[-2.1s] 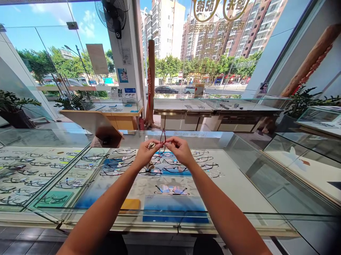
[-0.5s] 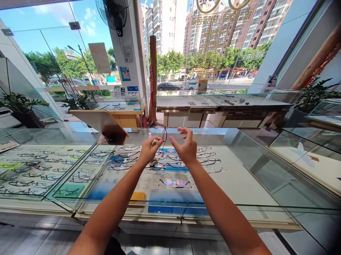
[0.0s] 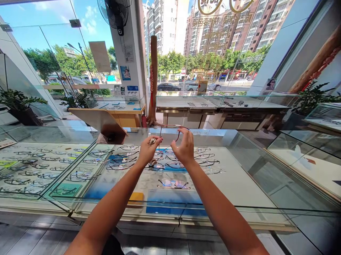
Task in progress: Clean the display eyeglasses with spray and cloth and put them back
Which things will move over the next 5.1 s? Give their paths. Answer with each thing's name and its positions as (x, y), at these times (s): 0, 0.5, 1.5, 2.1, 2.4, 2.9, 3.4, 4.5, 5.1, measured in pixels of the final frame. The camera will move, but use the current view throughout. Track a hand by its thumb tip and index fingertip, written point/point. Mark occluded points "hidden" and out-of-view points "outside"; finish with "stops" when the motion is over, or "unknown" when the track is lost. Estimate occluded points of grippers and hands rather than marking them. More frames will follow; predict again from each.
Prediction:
red thin-framed eyeglasses: (168, 132) (162, 136) (177, 133) (178, 131) (179, 130) (176, 132) (164, 139) (169, 137) (169, 137)
beige cleaning cloth: (152, 145) (150, 146) (145, 160) (146, 156) (145, 154) (149, 155) (146, 160) (147, 162) (142, 160)
left hand: (162, 139)/(161, 141) (160, 137)/(159, 139) (147, 138)/(148, 136) (154, 139)/(150, 131) (148, 130)/(141, 122) (151, 133)/(149, 127) (151, 132)/(151, 144) (159, 141)/(157, 142) (152, 141)/(151, 140)
right hand: (175, 141)/(177, 131) (164, 144)/(165, 136) (170, 138)/(169, 135) (171, 137)/(170, 134) (173, 135)/(173, 133) (172, 136)/(170, 134) (164, 143)/(159, 144) (169, 137)/(164, 138) (169, 137)/(164, 138)

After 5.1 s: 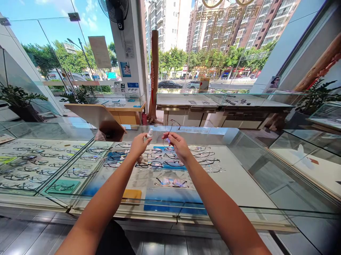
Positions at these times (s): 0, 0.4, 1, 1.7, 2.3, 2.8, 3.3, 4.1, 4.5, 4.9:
beige cleaning cloth: (141, 158) (142, 158) (138, 152) (150, 152) (157, 152) (156, 153) (158, 155) stops
left hand: (151, 138)/(150, 137) (151, 141)/(149, 140) (135, 130)/(134, 127) (161, 136)/(158, 139) (162, 138)/(160, 138) (161, 137)/(158, 141) (163, 140)/(163, 149) (165, 148)/(164, 152) (169, 146)/(167, 147) (169, 144)/(165, 147)

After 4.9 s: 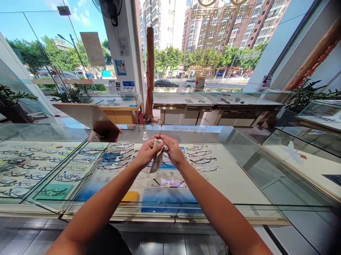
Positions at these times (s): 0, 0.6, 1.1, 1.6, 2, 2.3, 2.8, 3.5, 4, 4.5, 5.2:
beige cleaning cloth: (157, 154) (157, 154) (155, 153) (152, 149) (152, 151) (153, 150) (152, 151) (149, 152) (141, 147) (141, 139) (144, 145)
left hand: (165, 144)/(162, 147) (164, 145)/(164, 148) (159, 136)/(161, 146) (150, 129)/(157, 136) (153, 133)/(157, 139) (159, 140)/(158, 137) (159, 137)/(157, 140) (152, 133)/(154, 141) (149, 131)/(144, 130) (150, 134)/(149, 133) (160, 142)/(156, 128)
right hand: (161, 136)/(154, 137) (162, 136)/(156, 137) (163, 135)/(159, 137) (158, 142)/(155, 147) (157, 143)/(155, 148) (157, 143)/(156, 148) (155, 147)/(152, 148) (153, 148)/(151, 154) (166, 135)/(164, 142) (166, 137)/(165, 145) (165, 139)/(166, 147)

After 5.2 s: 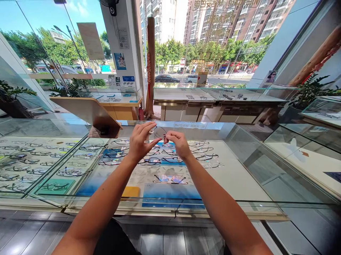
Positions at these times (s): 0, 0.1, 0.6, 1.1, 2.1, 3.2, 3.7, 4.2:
red thin-framed eyeglasses: (160, 132) (160, 132) (159, 133) (158, 119) (166, 87) (164, 96) (167, 95) (167, 94)
beige cleaning cloth: (145, 141) (145, 141) (145, 140) (132, 127) (128, 100) hidden (130, 102) (131, 100)
left hand: (162, 138)/(157, 124) (162, 139)/(157, 124) (160, 138)/(155, 126) (153, 121)/(137, 113) (154, 99)/(143, 82) unknown
right hand: (166, 136)/(167, 143) (166, 136)/(167, 143) (165, 136)/(164, 140) (161, 129)/(174, 113) (183, 97)/(187, 80) (185, 103)/(181, 88) (190, 102)/(184, 88) (188, 102)/(184, 91)

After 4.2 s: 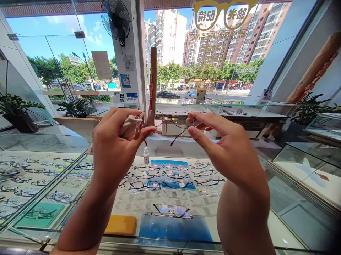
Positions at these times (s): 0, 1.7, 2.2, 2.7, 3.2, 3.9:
red thin-framed eyeglasses: (167, 119) (164, 118) (164, 112) (161, 109) (161, 111) (164, 112)
left hand: (158, 127)/(147, 115) (156, 126)/(142, 115) (152, 119)/(141, 106) (155, 119)/(136, 99) (154, 122)/(130, 102) (154, 120)/(137, 103)
right hand: (189, 127)/(184, 115) (184, 127)/(179, 115) (186, 123)/(184, 103) (183, 123)/(183, 99) (200, 111)/(191, 105) (198, 110)/(193, 107)

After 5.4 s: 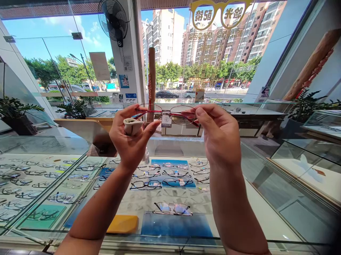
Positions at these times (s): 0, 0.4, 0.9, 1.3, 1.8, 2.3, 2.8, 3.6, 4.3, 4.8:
red thin-framed eyeglasses: (167, 113) (167, 114) (167, 115) (167, 114) (168, 124) (169, 135) (157, 144) (136, 202) (91, 176) (82, 168)
beige cleaning cloth: (133, 127) (137, 128) (139, 127) (139, 125) (149, 130) (147, 131) (127, 202) (114, 222) stops
left hand: (160, 122)/(139, 106) (162, 122)/(142, 107) (161, 122)/(144, 108) (160, 119)/(146, 107) (172, 133)/(159, 109) (168, 134)/(158, 108) (150, 178)/(147, 177) (134, 214)/(137, 210) (87, 183)/(89, 182) (77, 177)/(81, 175)
right hand: (196, 109)/(190, 111) (192, 110)/(186, 110) (190, 112)/(185, 111) (194, 111)/(188, 111) (175, 124)/(175, 127) (172, 132)/(173, 134) (157, 142)/(159, 143) (136, 212)/(136, 213) (187, 204)/(185, 196) (217, 195)/(220, 189)

